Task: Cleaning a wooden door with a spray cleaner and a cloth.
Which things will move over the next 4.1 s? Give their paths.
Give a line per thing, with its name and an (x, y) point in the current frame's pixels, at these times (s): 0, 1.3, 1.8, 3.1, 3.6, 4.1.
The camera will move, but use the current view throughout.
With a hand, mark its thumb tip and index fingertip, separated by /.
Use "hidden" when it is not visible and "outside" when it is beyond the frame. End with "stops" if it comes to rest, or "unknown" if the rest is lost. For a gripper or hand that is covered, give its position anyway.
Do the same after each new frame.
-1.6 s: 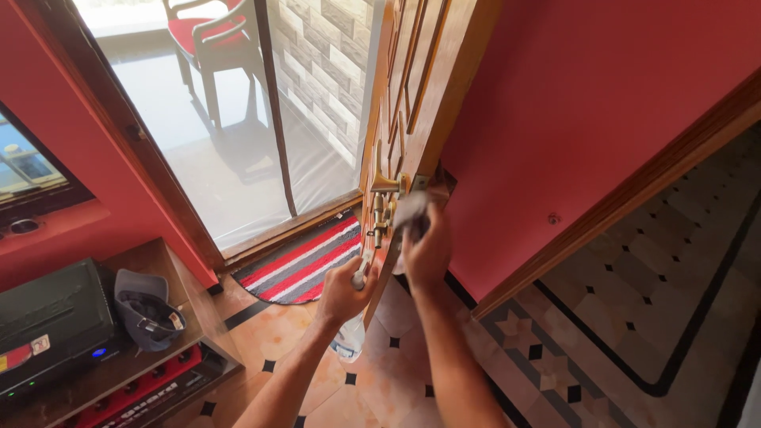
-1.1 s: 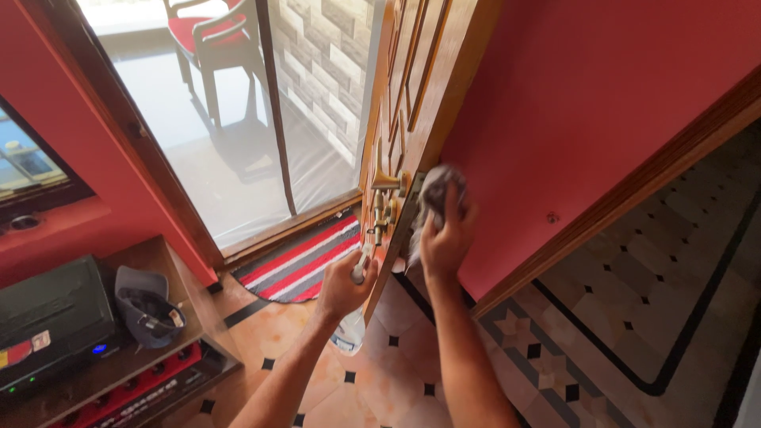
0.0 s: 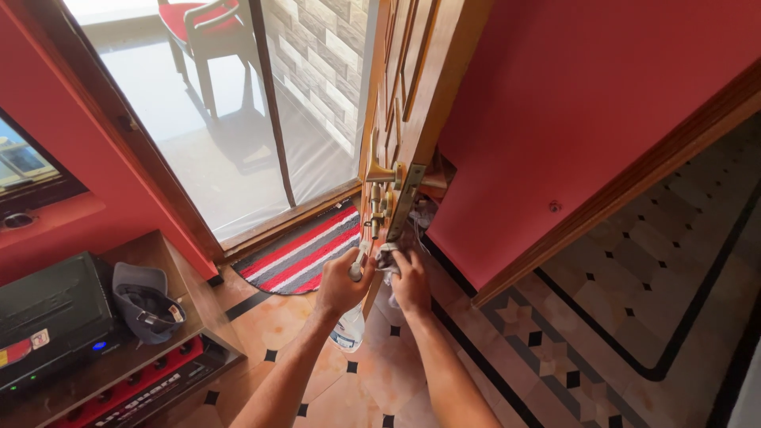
clear spray bottle: (350, 323) (352, 283) (353, 258) (348, 236) (360, 275) (352, 309)
purple checked cloth: (389, 258) (434, 102) (429, 54) outside (447, 87) (425, 198)
left hand: (373, 261)/(362, 267) (374, 213)/(364, 223) (379, 176)/(364, 190) (364, 135)/(360, 148) (382, 187)/(373, 200) (372, 226)/(360, 238)
right hand: (396, 270)/(392, 247) (432, 116)/(455, 81) (421, 85)/(450, 32) outside (434, 126)/(446, 86) (433, 208)/(446, 180)

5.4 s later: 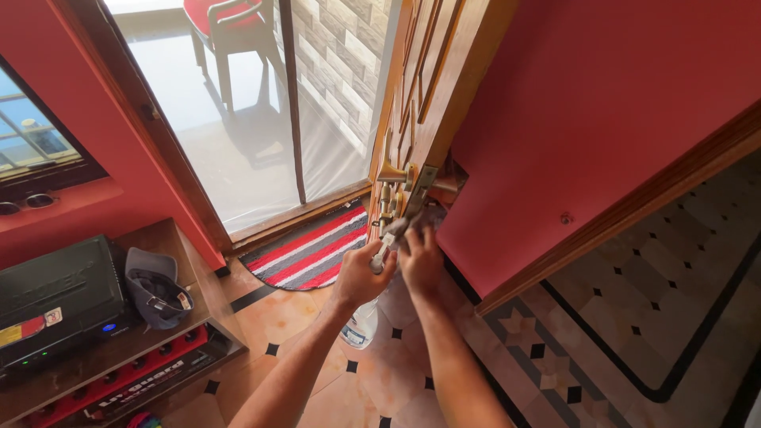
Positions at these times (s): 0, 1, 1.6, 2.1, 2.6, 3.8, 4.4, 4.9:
clear spray bottle: (361, 319) (347, 329) (355, 357) (355, 387) (351, 356) (338, 340) (349, 344) (347, 350)
purple checked cloth: (404, 227) (407, 291) (443, 348) (432, 343) (383, 267) (376, 270) (391, 277) (398, 309)
left hand: (394, 253)/(384, 258) (380, 264)/(371, 268) (392, 298)/(380, 302) (380, 323)/(371, 328) (364, 307)/(357, 312) (354, 299)/(347, 302) (366, 310)/(360, 312) (369, 319)/(362, 321)
right hand: (400, 238)/(406, 228) (424, 275)/(443, 261) (466, 337)/(463, 322) (449, 334)/(458, 318) (383, 273)/(390, 262) (377, 273)/(383, 265) (394, 276)/(402, 265) (410, 302)/(418, 295)

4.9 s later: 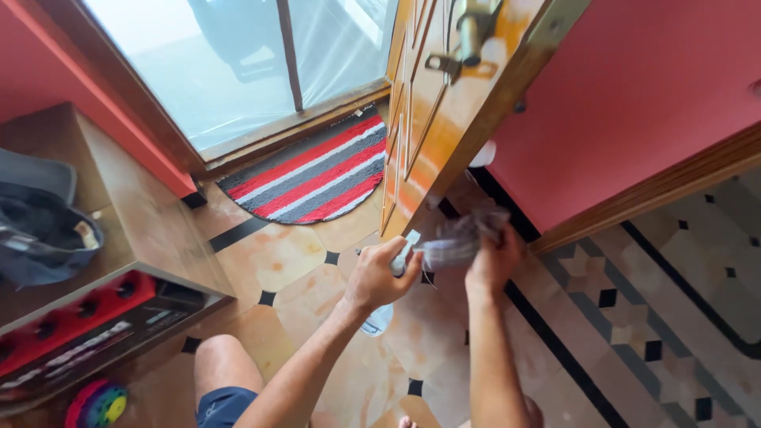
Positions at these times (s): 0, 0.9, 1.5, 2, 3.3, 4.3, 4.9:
clear spray bottle: (379, 314) (352, 338) (353, 338) (350, 331) (355, 319) (393, 280) (380, 281)
purple checked cloth: (461, 239) (429, 259) (403, 293) (372, 285) (390, 241) (482, 206) (439, 171)
left hand: (421, 255)/(406, 259) (377, 291)/(368, 295) (376, 292)/(369, 295) (371, 289)/(363, 291) (379, 273)/(369, 274) (442, 208)/(423, 212) (419, 207)/(401, 209)
right hand: (483, 227)/(498, 213) (457, 250)/(455, 235) (410, 286)/(405, 283) (385, 281)/(379, 278) (414, 229)/(415, 222) (507, 199)/(534, 184) (437, 191)/(450, 169)

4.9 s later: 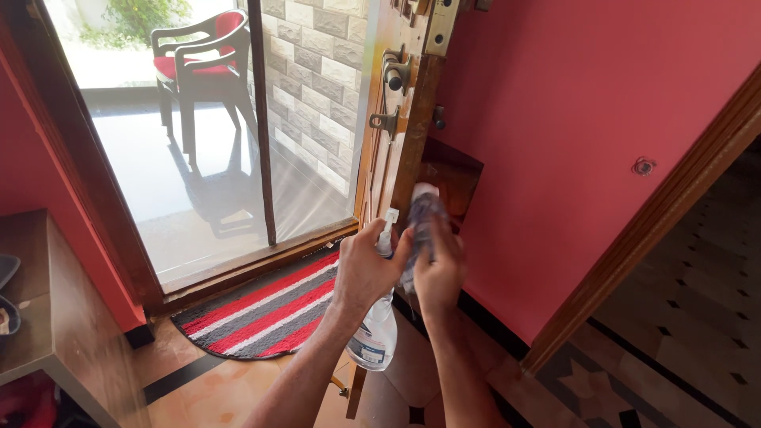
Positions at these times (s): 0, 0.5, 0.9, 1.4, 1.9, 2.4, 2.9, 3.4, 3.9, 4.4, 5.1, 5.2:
purple checked cloth: (424, 221) (431, 222) (430, 202) (421, 222) (421, 200) (431, 212) (423, 199) (420, 199) (412, 222) (414, 209) stops
left hand: (410, 231)/(391, 243) (411, 230)/(393, 243) (411, 231)/(393, 243) (407, 228)/(391, 241) (401, 227)/(386, 240) (391, 226)/(378, 237) (389, 226)/(376, 240) (389, 229)/(376, 240) (386, 230)/(373, 240) (387, 225)/(374, 235) stops
right hand: (425, 244)/(434, 217) (452, 178)/(438, 174) (425, 210)/(425, 191) (437, 168)/(420, 182) (412, 209)/(423, 209) (456, 183)/(423, 197) (414, 225)/(415, 211) (419, 204)/(423, 191) (441, 203)/(427, 195) (401, 230)/(403, 226) (436, 172)/(414, 176) (432, 177)/(417, 177)

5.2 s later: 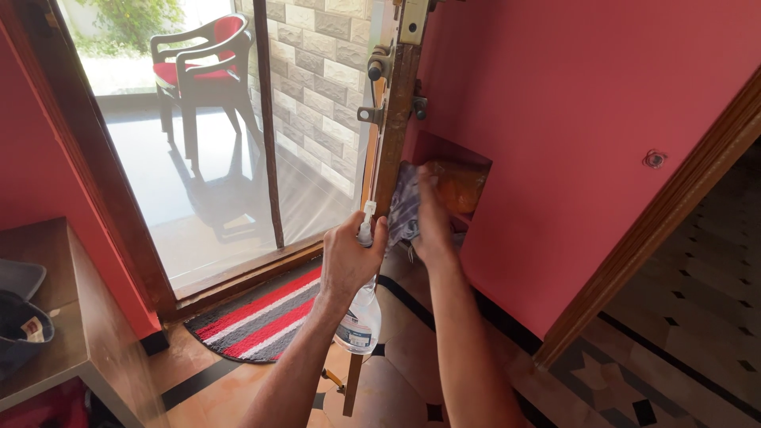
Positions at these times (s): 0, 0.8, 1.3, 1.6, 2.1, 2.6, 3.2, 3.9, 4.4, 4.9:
purple checked cloth: (405, 206) (434, 193) (419, 189) (409, 224) (437, 184) (419, 185) (406, 210) (414, 211) (418, 202) (417, 224)
right hand: (425, 171)/(411, 172) (438, 175)/(439, 174) (427, 175)/(418, 189) (425, 199)/(408, 192) (435, 180)/(432, 192) (402, 191)/(406, 193) (425, 169)/(408, 181) (406, 235)/(406, 219) (426, 183)/(420, 173) (427, 210)/(416, 207)

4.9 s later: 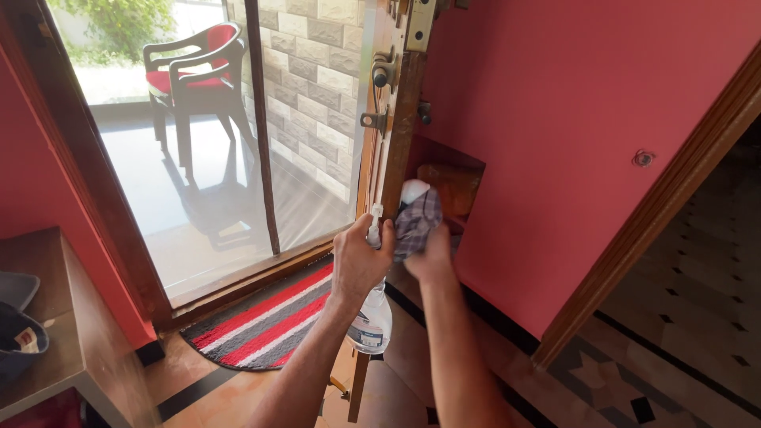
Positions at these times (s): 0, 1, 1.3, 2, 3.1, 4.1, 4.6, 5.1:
clear spray bottle: (372, 317) (369, 318) (370, 322) (369, 324) (351, 348) (344, 361) (351, 347) (354, 343)
purple checked cloth: (417, 222) (420, 205) (423, 228) (428, 190) (403, 254) (417, 186) (433, 186) (421, 210)
left hand: (389, 220)/(378, 231) (389, 220)/(378, 230) (393, 222)/(382, 234) (393, 224)/(381, 237) (377, 258)/(368, 274) (373, 268)/(364, 285) (380, 256)/(368, 270) (385, 252)/(374, 260)
right hand: (427, 209)/(416, 206) (422, 214)/(422, 206) (421, 165)/(419, 166) (417, 195)/(425, 182) (388, 269)/(390, 260) (401, 205)/(401, 173) (427, 194)/(430, 170) (422, 214)/(425, 194)

